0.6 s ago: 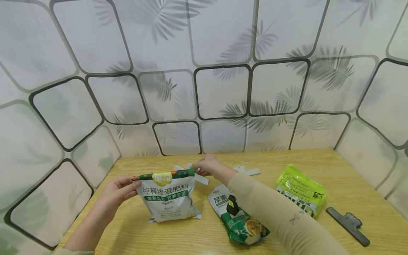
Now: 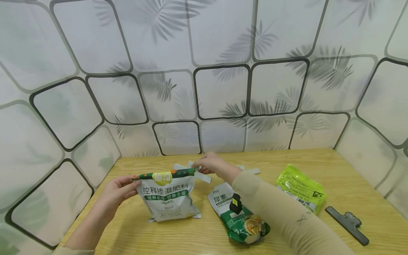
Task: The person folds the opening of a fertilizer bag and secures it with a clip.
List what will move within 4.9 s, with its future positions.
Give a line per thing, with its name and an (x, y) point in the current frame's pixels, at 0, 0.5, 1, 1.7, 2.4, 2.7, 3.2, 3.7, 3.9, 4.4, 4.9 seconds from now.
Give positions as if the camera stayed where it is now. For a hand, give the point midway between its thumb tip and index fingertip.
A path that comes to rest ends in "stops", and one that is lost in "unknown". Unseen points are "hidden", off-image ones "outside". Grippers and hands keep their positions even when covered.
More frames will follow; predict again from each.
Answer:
white bag clip: (194, 173) (194, 170) (192, 166) (190, 165) (187, 165) (186, 164) (181, 163) (177, 168) (175, 169) (172, 172) (169, 177)
right hand: (193, 166) (195, 164) (194, 158) (190, 158) (187, 156) (185, 156) (180, 155) (175, 160) (174, 162) (171, 166) (170, 172)

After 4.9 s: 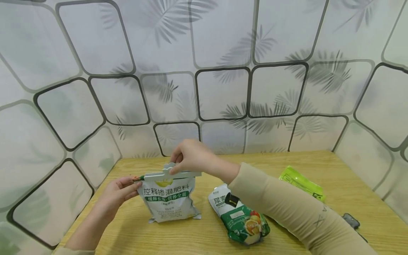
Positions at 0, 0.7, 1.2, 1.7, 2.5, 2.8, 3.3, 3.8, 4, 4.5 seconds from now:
right hand: (171, 171) (167, 170) (165, 169) (163, 170) (164, 172) (164, 174) (165, 174) stops

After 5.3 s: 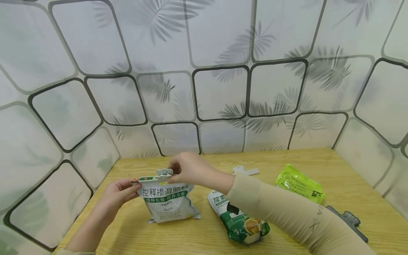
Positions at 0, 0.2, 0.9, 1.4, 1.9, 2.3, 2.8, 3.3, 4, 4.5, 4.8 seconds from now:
white fertilizer bag with green stripe: (167, 199) (167, 199) (167, 199) (167, 200) (168, 199) (168, 198) (168, 197) (168, 196) (170, 194) stops
white bag clip: (165, 179) (165, 179) (165, 180) (165, 180) (166, 179) (166, 178) (166, 176) (167, 174) (169, 170) (170, 167) (172, 165)
left hand: (144, 186) (144, 187) (145, 187) (145, 187) (145, 186) (145, 186) (146, 185) (146, 182) (145, 177) (147, 173) (149, 172)
right hand: (169, 180) (171, 179) (175, 182) (180, 183) (183, 184) (184, 185) (186, 184) (187, 182) (189, 177) (188, 173) (189, 173)

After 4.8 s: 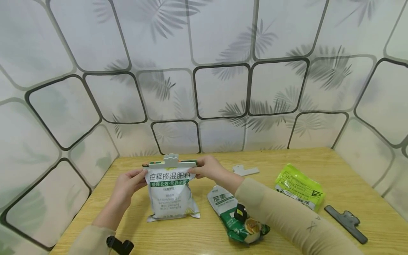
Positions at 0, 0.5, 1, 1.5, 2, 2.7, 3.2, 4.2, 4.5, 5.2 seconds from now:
white bag clip: (171, 164) (174, 162) (177, 162) (180, 163) (181, 166) (182, 168) stops
left hand: (148, 170) (151, 168) (153, 167) (156, 168) (156, 170) (158, 174) (158, 176) (158, 177) (155, 177) (154, 171)
right hand: (189, 171) (190, 170) (192, 169) (194, 171) (195, 176) (196, 179) (197, 178) (197, 176) (199, 174) (204, 170)

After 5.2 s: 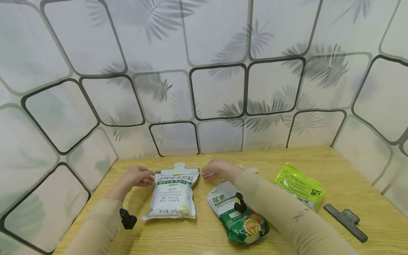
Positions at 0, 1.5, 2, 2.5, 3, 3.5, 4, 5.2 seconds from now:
left hand: (153, 173) (179, 170) (185, 171) (190, 176) (200, 182) (204, 188) (207, 193) (209, 195)
right hand: (203, 171) (222, 164) (228, 165) (232, 167) (234, 172) (240, 176) (245, 180) (247, 184)

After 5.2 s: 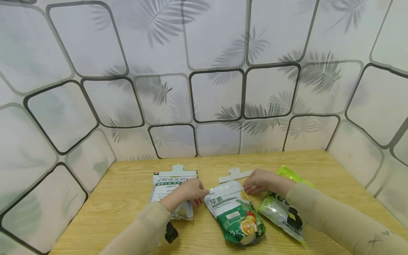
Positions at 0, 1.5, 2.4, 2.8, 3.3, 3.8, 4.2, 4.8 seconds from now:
green and white urea bag: (233, 212) (235, 212) (232, 210) (231, 205) (226, 196) (223, 188) (221, 183) (220, 179)
left hand: (207, 196) (206, 200) (207, 194) (206, 189) (203, 178) (202, 169) (201, 166) (200, 163)
right hand: (244, 186) (243, 190) (242, 189) (241, 183) (238, 177) (239, 166) (238, 163) (237, 162)

